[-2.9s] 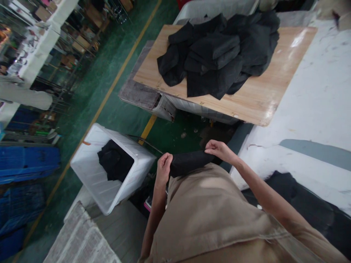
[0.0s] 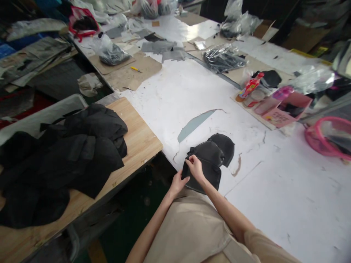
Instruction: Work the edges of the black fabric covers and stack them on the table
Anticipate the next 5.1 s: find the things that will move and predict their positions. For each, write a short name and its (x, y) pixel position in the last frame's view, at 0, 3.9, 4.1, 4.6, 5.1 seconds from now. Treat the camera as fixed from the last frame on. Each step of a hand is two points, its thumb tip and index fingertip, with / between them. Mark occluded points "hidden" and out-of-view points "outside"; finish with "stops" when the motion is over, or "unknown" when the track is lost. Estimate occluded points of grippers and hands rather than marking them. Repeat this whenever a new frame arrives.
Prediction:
black fabric cover: (203, 174) (137, 195) (132, 198) (144, 189) (127, 203)
left hand: (190, 179)/(188, 172) (139, 205)/(135, 200) (132, 211)/(126, 209) (155, 204)/(150, 189) (125, 213)/(126, 203)
right hand: (186, 160)/(187, 163) (166, 180)/(162, 179) (164, 181)/(162, 174) (159, 184)/(159, 180) (162, 183)/(161, 180)

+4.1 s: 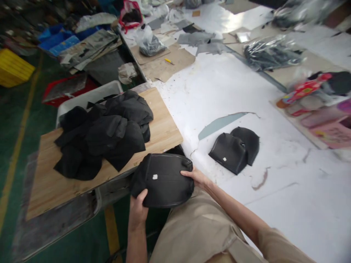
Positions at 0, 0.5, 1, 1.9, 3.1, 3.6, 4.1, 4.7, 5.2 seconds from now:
black fabric cover: (163, 180) (170, 175) (168, 180) (160, 181) (164, 185) stops
left hand: (151, 191)/(146, 188) (171, 192)/(168, 177) (147, 191)/(148, 182) (151, 186)/(153, 185) (144, 187)/(146, 181) (143, 189)/(146, 182) (142, 190)/(145, 183) (138, 187)/(143, 189) (135, 189)/(142, 191)
right hand: (183, 174)/(180, 166) (177, 175)/(177, 171) (179, 175)/(178, 172) (177, 169)/(178, 166) (174, 163)/(177, 162) (175, 162)/(177, 154) (175, 161)/(179, 166) (176, 166)/(181, 167) (175, 172)/(178, 170)

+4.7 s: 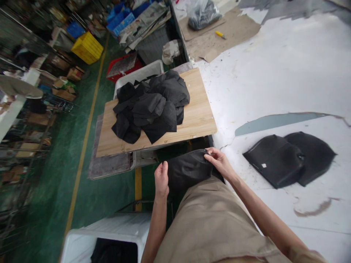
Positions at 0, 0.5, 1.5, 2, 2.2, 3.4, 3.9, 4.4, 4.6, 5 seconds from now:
black fabric cover: (189, 170) (188, 168) (189, 171) (190, 171) (190, 171) (192, 178) (190, 181) (193, 181) stops
left hand: (167, 162)/(170, 165) (164, 163)/(169, 167) (168, 164)/(171, 172) (168, 165)/(171, 172) (168, 165)/(172, 171) (186, 168)/(188, 172) (190, 166)/(191, 170) (193, 168)/(193, 170) (196, 169)/(195, 171) (196, 170)/(195, 172)
right hand: (206, 155)/(210, 158) (203, 160)/(205, 159) (202, 156)/(205, 157) (202, 155)/(204, 156) (202, 155)/(204, 156) (195, 168)/(199, 167) (195, 171)/(195, 173) (196, 170)/(197, 171) (195, 166)/(197, 164) (197, 168)/(197, 164)

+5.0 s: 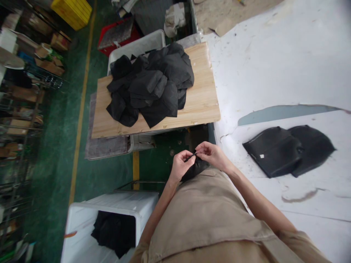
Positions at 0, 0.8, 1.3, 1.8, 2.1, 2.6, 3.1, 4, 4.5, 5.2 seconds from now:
left hand: (195, 157)/(194, 159) (197, 158)/(196, 159) (196, 158)/(196, 161) (195, 157)/(195, 161) (196, 160)/(196, 161) (196, 161)/(195, 162) (197, 162)/(193, 161) (194, 158)/(193, 164) (194, 157)/(194, 162) (188, 152)/(195, 163)
right hand: (197, 155)/(197, 151) (198, 157)/(195, 151) (198, 157)/(198, 155) (198, 160)/(199, 160) (199, 158)/(200, 158) (198, 158)/(201, 159) (199, 159)/(202, 160) (198, 168)/(201, 167) (202, 170)/(203, 169) (199, 160)/(202, 161)

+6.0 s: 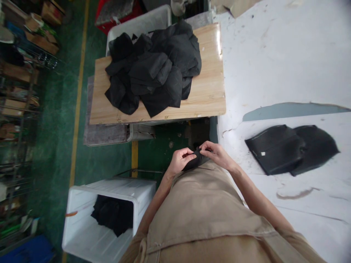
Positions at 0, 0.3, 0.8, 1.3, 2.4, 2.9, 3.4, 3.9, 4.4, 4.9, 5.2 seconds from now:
black fabric cover: (195, 160) (195, 158) (192, 159) (192, 157) stops
left hand: (196, 155)/(195, 158) (197, 154)/(194, 156) (189, 149)/(187, 154) (187, 148)/(186, 153) (185, 148)/(185, 152) (189, 150)/(188, 153) (180, 147)/(178, 153) (176, 146)/(173, 153) (177, 147)/(174, 154) (179, 149)/(178, 154) (179, 149)/(178, 154)
right hand: (200, 151)/(203, 153) (196, 152)/(198, 154) (197, 151)/(200, 152) (195, 152)/(199, 153) (191, 151)/(192, 153) (192, 150)/(194, 151) (201, 148)/(201, 147) (202, 145)/(202, 150) (198, 159)/(199, 153) (199, 148)/(202, 151) (199, 148)/(202, 151)

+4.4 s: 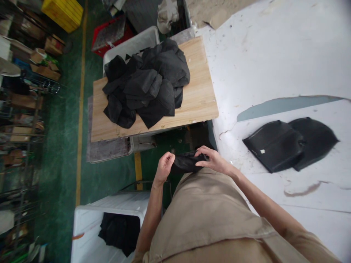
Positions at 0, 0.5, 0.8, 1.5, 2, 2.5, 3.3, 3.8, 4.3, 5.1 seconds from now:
left hand: (175, 155)/(173, 162) (178, 157)/(178, 162) (177, 157)/(178, 162) (183, 158)/(183, 162) (188, 161)/(188, 160) (190, 162)/(189, 158) (188, 161)/(187, 163) (184, 159)/(182, 161) stops
right hand: (197, 165)/(197, 159) (196, 154)/(200, 157) (197, 154)/(200, 156) (188, 162)/(190, 160) (190, 158)/(192, 160) (189, 160)/(190, 161) (190, 160)/(193, 161) (197, 155)/(200, 156) stops

